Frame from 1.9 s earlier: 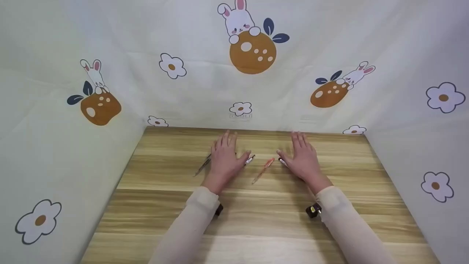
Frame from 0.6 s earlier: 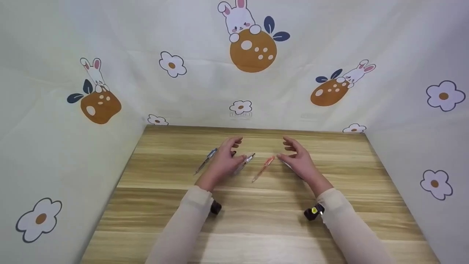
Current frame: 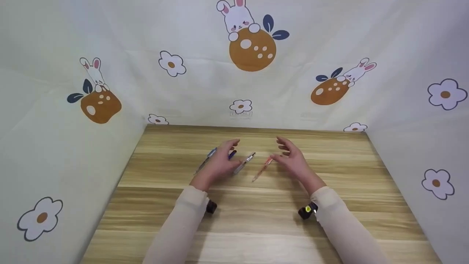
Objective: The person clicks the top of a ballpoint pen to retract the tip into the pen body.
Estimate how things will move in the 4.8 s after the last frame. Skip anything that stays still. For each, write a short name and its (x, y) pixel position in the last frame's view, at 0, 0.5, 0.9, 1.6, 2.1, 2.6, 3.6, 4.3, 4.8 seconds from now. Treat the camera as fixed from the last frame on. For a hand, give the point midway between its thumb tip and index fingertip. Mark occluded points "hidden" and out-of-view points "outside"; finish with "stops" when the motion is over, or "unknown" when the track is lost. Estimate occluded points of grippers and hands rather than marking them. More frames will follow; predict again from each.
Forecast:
light blue and clear pen: (206, 161) (206, 161) (206, 161) (206, 161) (206, 161) (206, 161) (207, 159) (211, 158) (217, 153)
left hand: (237, 153) (230, 155) (224, 155) (216, 158) (209, 159) (202, 163) (202, 165) (204, 165) (210, 161)
right hand: (272, 148) (266, 147) (259, 146) (250, 146) (244, 145) (242, 144) (239, 145) stops

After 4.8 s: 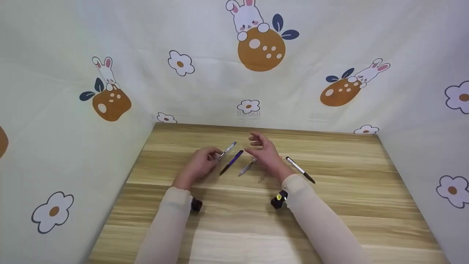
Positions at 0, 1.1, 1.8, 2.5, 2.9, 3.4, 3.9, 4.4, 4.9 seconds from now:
light blue and clear pen: (224, 153) (244, 150) (250, 150) (252, 149) (253, 149) (255, 149) stops
left hand: (217, 161) (239, 160) (246, 163) (249, 163) (250, 163) (252, 162) stops
right hand: (245, 143) (248, 139) (251, 139) stops

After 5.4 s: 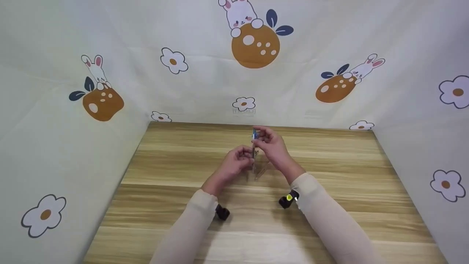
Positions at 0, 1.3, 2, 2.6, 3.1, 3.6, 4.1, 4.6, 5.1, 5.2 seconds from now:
light blue and clear pen: (254, 147) (253, 147) (252, 147) (245, 148) (232, 147) (223, 148) (214, 150) (207, 151) stops
left hand: (251, 160) (250, 160) (249, 159) (241, 160) (228, 157) (218, 157) (210, 158) (202, 158) stops
right hand: (250, 136) (250, 137) (249, 136) (251, 137) (252, 139) (252, 142) (253, 143) (254, 144) stops

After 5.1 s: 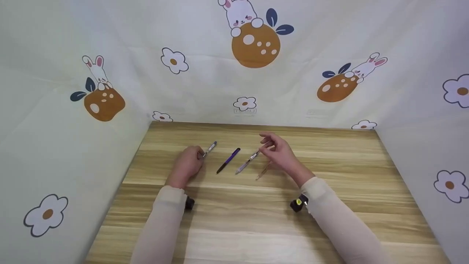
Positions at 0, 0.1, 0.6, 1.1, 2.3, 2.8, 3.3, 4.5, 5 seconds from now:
purple pen: (229, 161) (229, 161) (229, 161) (229, 161) (229, 161) (229, 159) (231, 157) (252, 149) (256, 150)
left hand: (200, 159) (200, 159) (199, 159) (201, 158) (225, 163) (225, 165) (227, 163) (250, 157) (254, 159)

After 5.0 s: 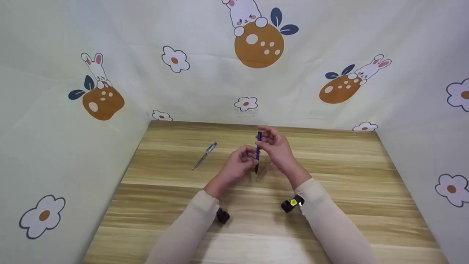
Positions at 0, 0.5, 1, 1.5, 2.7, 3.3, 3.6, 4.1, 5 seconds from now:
purple pen: (258, 152) (260, 152) (261, 153) (261, 154) (252, 152) (239, 152) (234, 155) (230, 156) (227, 157)
left hand: (255, 160) (256, 160) (257, 160) (258, 160) (247, 159) (234, 159) (229, 160) (224, 161) (221, 161)
right hand: (254, 137) (255, 138) (255, 138) (255, 140) (257, 139) (254, 145) (252, 146) stops

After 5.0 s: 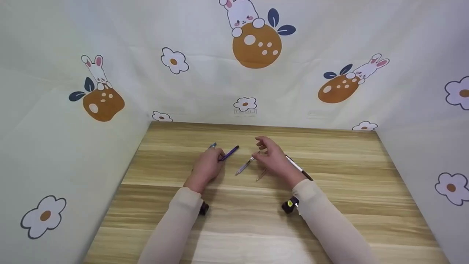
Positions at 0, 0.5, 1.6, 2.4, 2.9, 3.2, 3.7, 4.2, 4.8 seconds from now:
white and gray pen: (246, 164) (246, 164) (246, 164) (250, 160) (251, 160) (251, 160) (254, 158) (260, 153) (265, 153)
left hand: (221, 161) (220, 162) (239, 164) (243, 166) (244, 167) (244, 166) (247, 164) (253, 160) (261, 162)
right hand: (251, 148) (252, 149) (264, 153) (267, 154) (267, 155) (266, 155) (266, 154) (268, 148) (266, 142)

